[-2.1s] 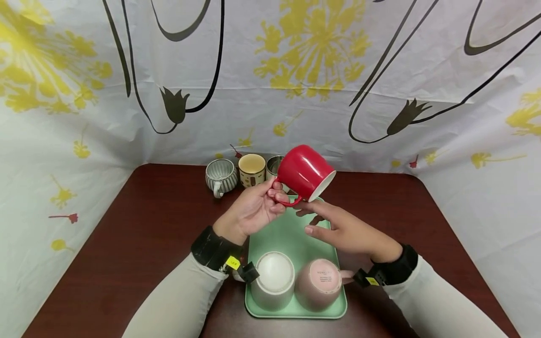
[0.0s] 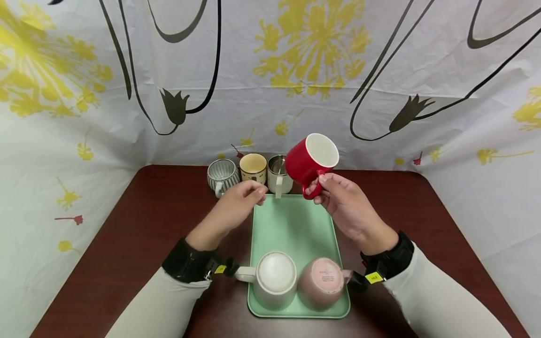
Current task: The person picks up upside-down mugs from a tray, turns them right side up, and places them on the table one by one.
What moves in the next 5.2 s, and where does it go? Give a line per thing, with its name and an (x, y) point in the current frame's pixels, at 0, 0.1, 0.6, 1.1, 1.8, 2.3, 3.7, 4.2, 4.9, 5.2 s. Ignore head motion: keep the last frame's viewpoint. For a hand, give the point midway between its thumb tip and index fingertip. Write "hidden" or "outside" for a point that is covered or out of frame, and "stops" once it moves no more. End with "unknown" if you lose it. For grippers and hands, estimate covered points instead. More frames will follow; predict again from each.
red mug: (312, 161) (314, 160) (319, 164) (309, 173) stops
left hand: (270, 192) (260, 192) (242, 209) (242, 212) stops
right hand: (320, 182) (322, 180) (322, 178) (313, 185) (310, 184) (312, 185) (347, 263) (350, 278) (352, 283) (354, 282)

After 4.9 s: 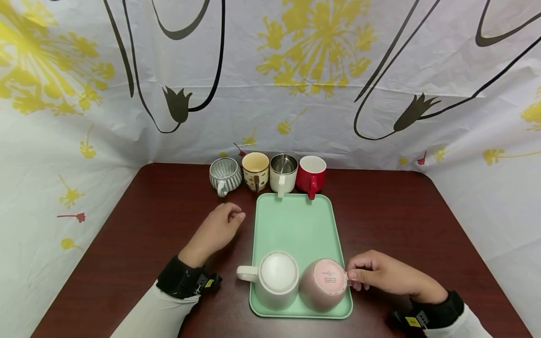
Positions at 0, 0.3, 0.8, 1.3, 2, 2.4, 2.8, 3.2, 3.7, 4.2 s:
pink mug: (324, 284) (324, 285) (323, 274) (328, 228) (314, 211) (309, 199) (296, 181) (296, 173) (297, 166) (298, 167)
left hand: (245, 215) (245, 215) (246, 215) (246, 216) (247, 216) (264, 219) (289, 220) (293, 208) (295, 201) (296, 196)
right hand: (356, 283) (357, 283) (359, 269) (366, 236) (344, 224) (339, 214) (328, 197) (323, 191) (317, 190) (304, 201)

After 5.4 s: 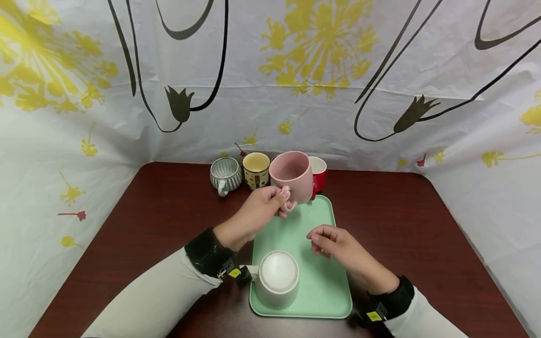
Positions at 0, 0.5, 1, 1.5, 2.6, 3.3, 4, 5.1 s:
pink mug: (292, 177) (317, 162) (350, 165) (343, 173) stops
left hand: (292, 200) (322, 181) (354, 183) (348, 185) (348, 191) (333, 203) (286, 213) (261, 258)
right hand: (314, 240) (338, 244) (353, 240) (356, 241) (352, 248) stops

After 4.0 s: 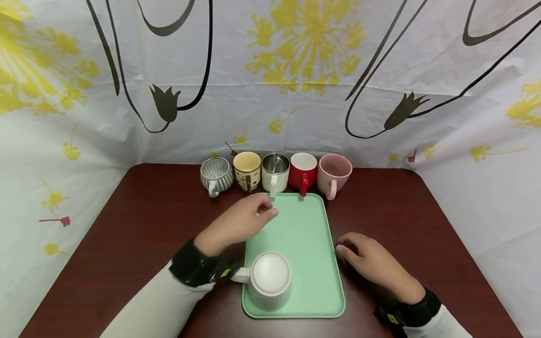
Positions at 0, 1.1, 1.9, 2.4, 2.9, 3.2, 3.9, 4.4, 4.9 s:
large white ribbed mug: (270, 280) (270, 280) (271, 280) (274, 279) (275, 276) (280, 269) (292, 243) (281, 206) (279, 203)
left hand: (278, 214) (253, 260) (248, 280) (249, 279) (252, 273) (257, 263) (263, 237) (263, 220) (265, 222)

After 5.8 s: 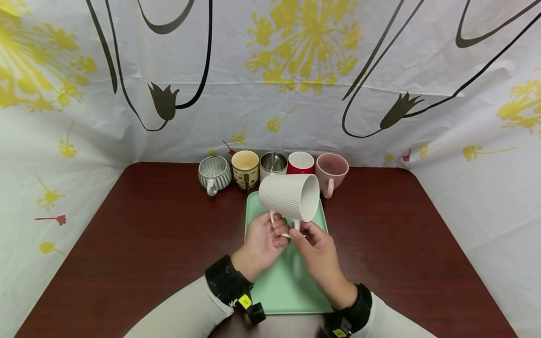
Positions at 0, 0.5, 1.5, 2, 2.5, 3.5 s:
large white ribbed mug: (289, 196) (301, 193) (303, 202) (304, 203) (336, 177) (365, 174)
left hand: (278, 215) (291, 214) (264, 226) (253, 224) stops
right hand: (294, 230) (301, 225) (303, 232) (304, 231) (338, 205) (371, 188)

